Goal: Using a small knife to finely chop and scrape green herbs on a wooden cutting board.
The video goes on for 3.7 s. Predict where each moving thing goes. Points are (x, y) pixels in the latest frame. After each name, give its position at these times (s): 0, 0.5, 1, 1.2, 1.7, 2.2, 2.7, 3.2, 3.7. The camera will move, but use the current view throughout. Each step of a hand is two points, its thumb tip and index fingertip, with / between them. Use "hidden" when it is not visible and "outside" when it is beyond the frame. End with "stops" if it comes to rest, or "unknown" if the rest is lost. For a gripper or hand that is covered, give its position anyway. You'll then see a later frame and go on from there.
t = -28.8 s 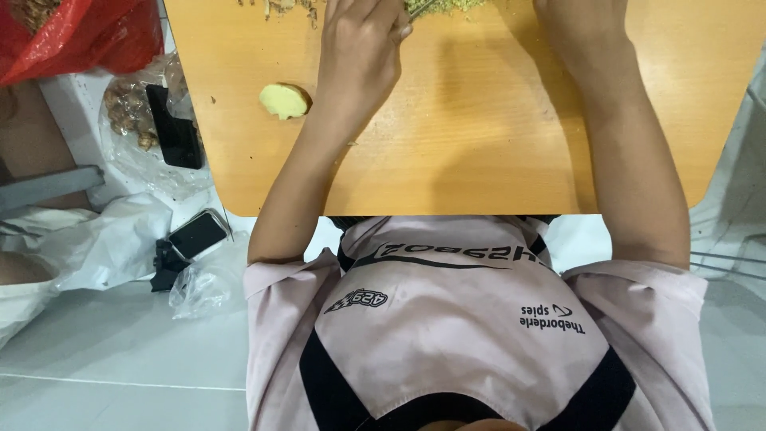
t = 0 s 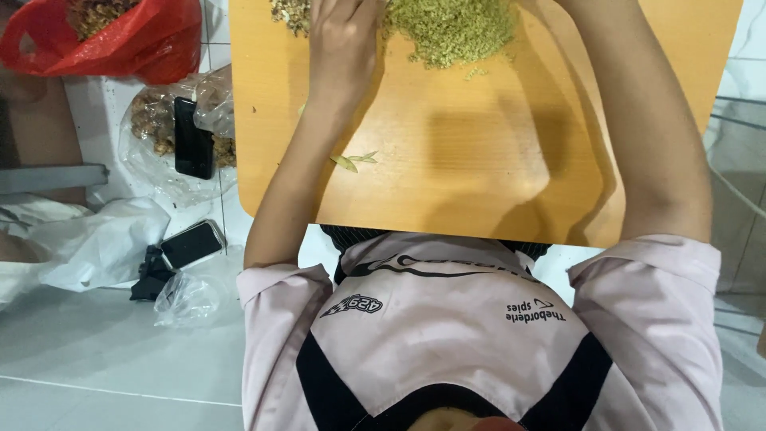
small knife with yellow handle: hidden outside (487, 18) (484, 68) (481, 65) (478, 43) (480, 45) (489, 54) (538, 37)
pile of minced green herbs: (452, 26) (450, 27) (446, 33) (442, 32) (439, 33) (463, 15) stops
left hand: (375, 7)/outside (385, 23)/(401, 8) (396, 43)/(406, 44) (407, 80)/(408, 79) (406, 62)/(408, 65) (510, 69)/outside (496, 46)/outside (462, 16)/outside outside

